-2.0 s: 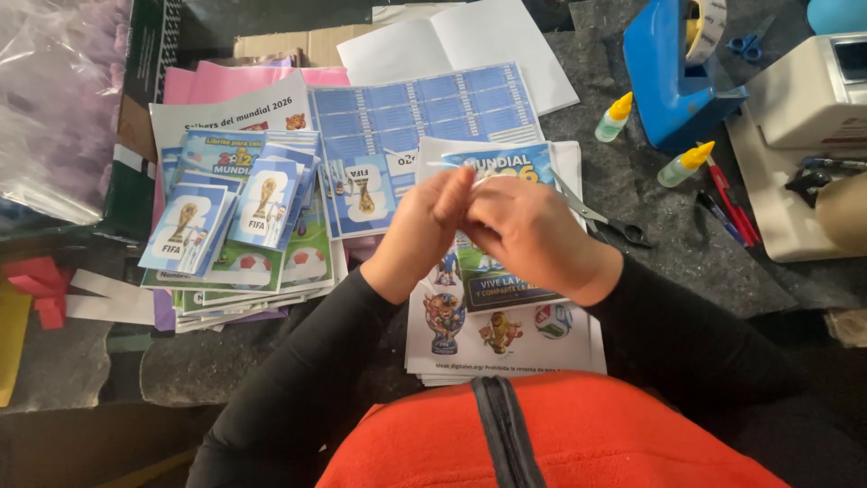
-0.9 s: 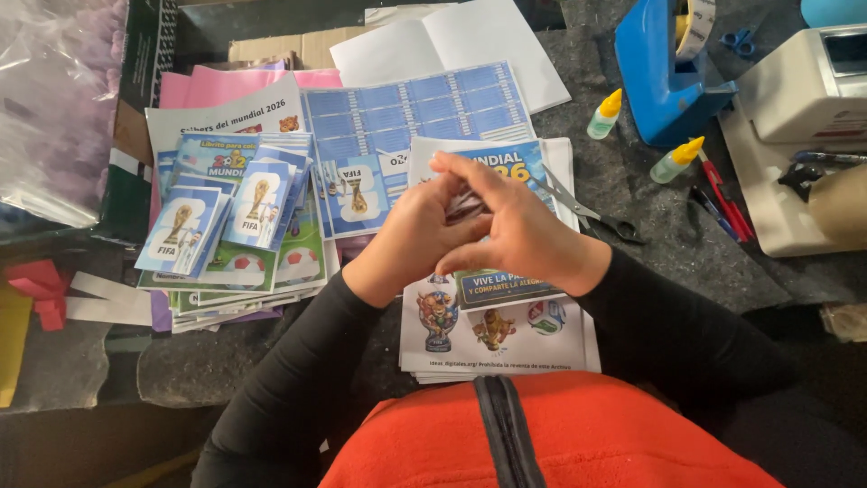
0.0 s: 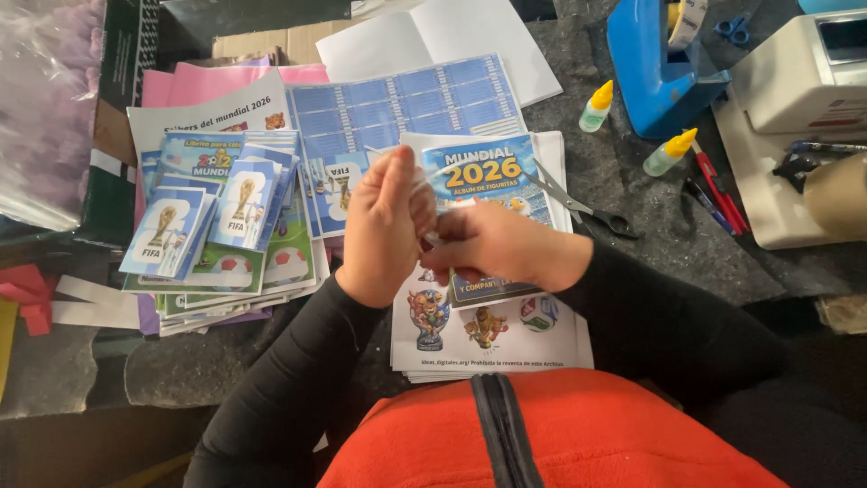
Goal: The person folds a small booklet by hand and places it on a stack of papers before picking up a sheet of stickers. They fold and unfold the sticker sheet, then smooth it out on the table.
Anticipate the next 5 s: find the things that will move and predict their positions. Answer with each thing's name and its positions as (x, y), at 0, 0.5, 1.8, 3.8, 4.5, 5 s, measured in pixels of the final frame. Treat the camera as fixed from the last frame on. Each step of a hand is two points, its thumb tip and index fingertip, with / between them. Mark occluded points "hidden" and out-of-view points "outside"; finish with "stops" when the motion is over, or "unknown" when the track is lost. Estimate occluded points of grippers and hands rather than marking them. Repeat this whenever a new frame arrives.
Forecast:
thin white paper scraps: (429, 233) (450, 176) hidden hidden hidden hidden
left hand: (399, 152)/(408, 184) (476, 184)/(454, 201) (434, 165)/(448, 186) (439, 200)/(498, 171) (436, 187)/(527, 178) (453, 205)/(515, 169)
right hand: (428, 262)/(427, 265) (451, 222)/(450, 229) (445, 237)/(437, 221) (426, 270)/(414, 170) (407, 380)/(339, 275) (395, 367)/(333, 248)

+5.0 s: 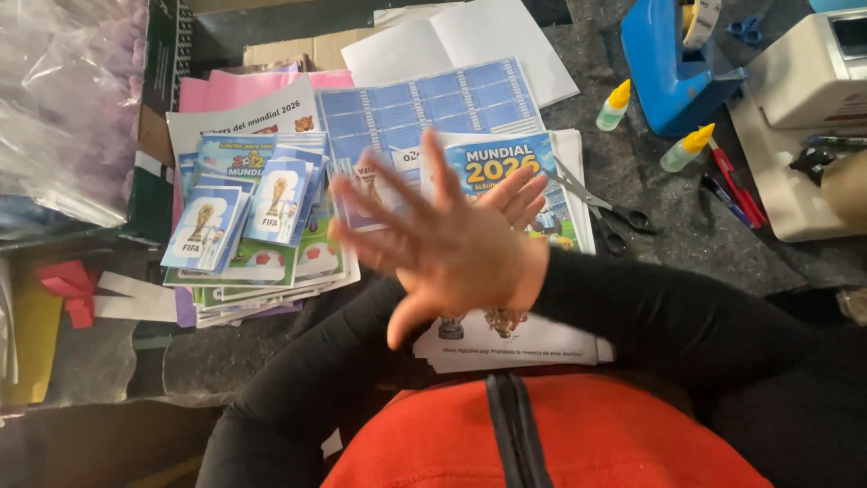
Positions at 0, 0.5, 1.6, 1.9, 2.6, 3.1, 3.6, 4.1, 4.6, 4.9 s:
left hand: (461, 200)/(523, 165) (436, 182)/(522, 167) (400, 153)/(511, 144) (431, 175)/(520, 154) (445, 164)/(530, 168) (426, 202)/(463, 129) (441, 163)/(527, 143) (479, 167)/(571, 192) (450, 131)/(465, 126) (456, 157)/(449, 156)
right hand: (404, 359)/(343, 240) (407, 334)/(353, 208) (428, 386)/(361, 271) (410, 314)/(386, 169) (388, 370)/(337, 240) (444, 320)/(403, 193) (451, 256)/(445, 127) (535, 211)/(537, 176) (784, 126)/(786, 120) (666, 147)/(690, 120)

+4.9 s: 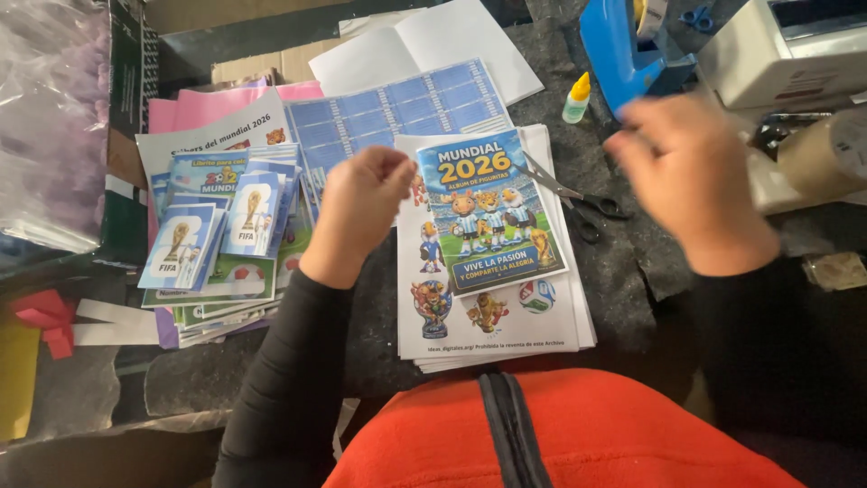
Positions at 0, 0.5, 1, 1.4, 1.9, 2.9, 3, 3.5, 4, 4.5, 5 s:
Mundial 2026 sticker album booklet: (488, 210) (490, 212) (489, 198) (435, 83) (456, 82) (478, 146) (478, 150) (463, 185) (467, 138) (474, 159) (474, 157)
black-handled scissors: (566, 194) (539, 179) hidden hidden hidden hidden hidden (602, 202) stops
left hand: (412, 167)/(407, 166) (436, 190)/(406, 163) (446, 197)/(444, 195) (403, 153)/(406, 136) (339, 125)/(401, 128) (357, 150)/(392, 128) (359, 149)/(390, 131) (366, 150)/(385, 152) (378, 146)/(390, 140) (418, 172)/(425, 160) (411, 168)/(423, 164)
right hand: (609, 145)/(628, 118) (549, 197)/(550, 181) (578, 177)/(580, 164) (554, 142)/(558, 112) (539, 131)/(531, 128) (533, 147)/(545, 93) (533, 144)/(546, 93) (568, 128)/(544, 106) (577, 129)/(541, 140) (547, 142)/(538, 144) (548, 134)/(531, 137)

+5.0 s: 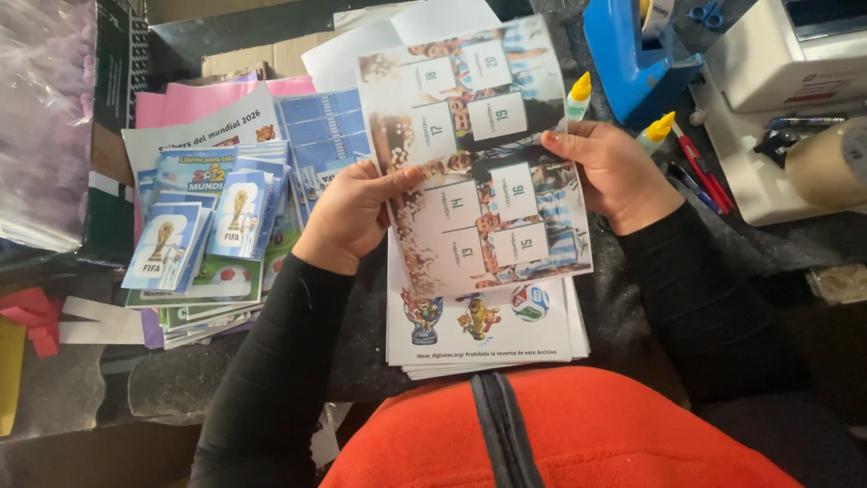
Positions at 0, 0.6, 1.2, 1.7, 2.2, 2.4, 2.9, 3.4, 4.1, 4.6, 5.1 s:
Mundial 2026 sticker album booklet: (474, 159) (463, 151) (471, 162) (423, 115) (441, 138) (450, 140) (436, 136) (434, 154) (407, 96) (458, 163) (469, 118)
left hand: (409, 169)/(421, 165) (404, 171)/(413, 166) (386, 162)/(402, 147) (363, 142)/(366, 135) (305, 135)/(309, 99) (324, 139)/(328, 110) (314, 127)/(321, 102) (297, 123)/(299, 106) (346, 141)/(356, 137) (371, 159)/(395, 151) (348, 152)/(355, 120)
right hand: (550, 135)/(533, 138) (556, 141)/(542, 129) (558, 129)/(547, 127) (569, 118)/(545, 117) (559, 131)/(553, 117) (559, 124)/(555, 111) (555, 130)/(541, 111) (612, 101)/(528, 120) (533, 155)/(511, 128) (535, 147)/(517, 137) (533, 135)/(518, 116)

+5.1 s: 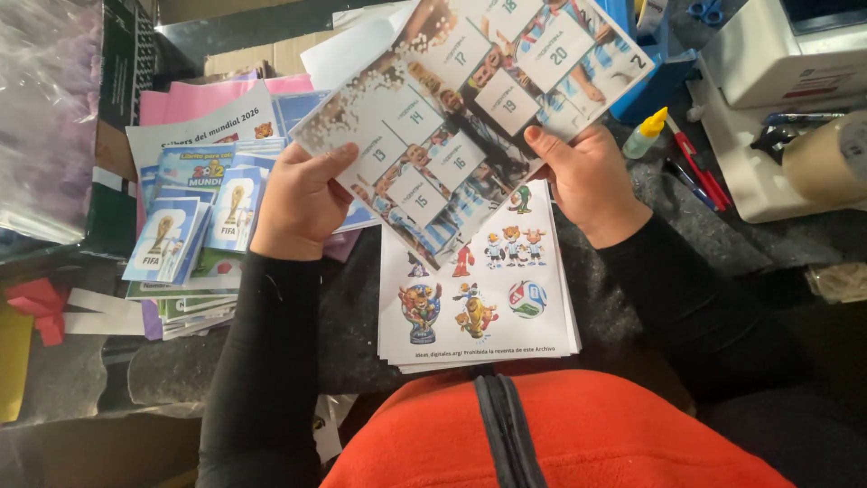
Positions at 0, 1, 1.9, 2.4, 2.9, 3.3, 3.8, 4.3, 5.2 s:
Mundial 2026 sticker album booklet: (467, 115) (478, 177) stops
left hand: (347, 149)/(354, 117) (457, 229)/(434, 168) (408, 184)/(434, 164) (416, 184)/(430, 174) (420, 192)/(425, 172) (447, 224)/(447, 202) (458, 236)/(455, 206) (456, 235)/(454, 215) (458, 238)/(456, 218)
right hand: (532, 133)/(517, 113) (530, 142)/(506, 161) (517, 164)/(506, 171) (517, 164)/(501, 172) (517, 170)/(497, 171) (545, 135)/(506, 159) (538, 144)/(510, 163) (543, 153)/(505, 160) (543, 159)/(503, 165)

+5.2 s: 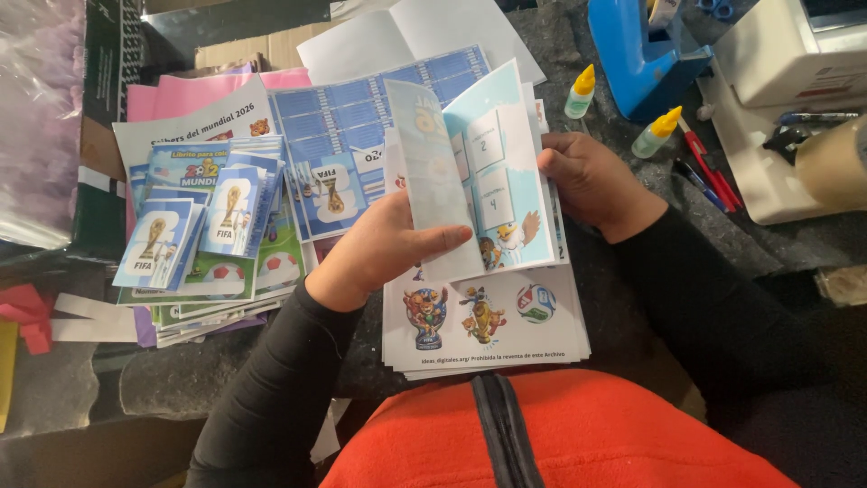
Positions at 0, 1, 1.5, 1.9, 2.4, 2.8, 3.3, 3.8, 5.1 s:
Mundial 2026 sticker album booklet: (478, 176) (487, 188) (490, 198) (495, 195) (497, 192) (495, 191) (497, 191) (499, 192) (495, 172)
left hand: (465, 236)/(462, 215) (488, 248)/(462, 190) (515, 288)/(468, 192) (515, 289)/(463, 189) (515, 272)/(457, 202) (508, 262)/(459, 204) (511, 269)/(457, 202) (477, 243)/(465, 202) (451, 205)/(425, 164)
right hand: (552, 155)/(510, 161) (519, 186)/(504, 180) (520, 198)/(498, 192) (523, 199)/(500, 196) (518, 203)/(500, 195) (519, 200)/(502, 191) (517, 205)/(500, 194) (525, 189)/(503, 186) (539, 169)/(518, 170)

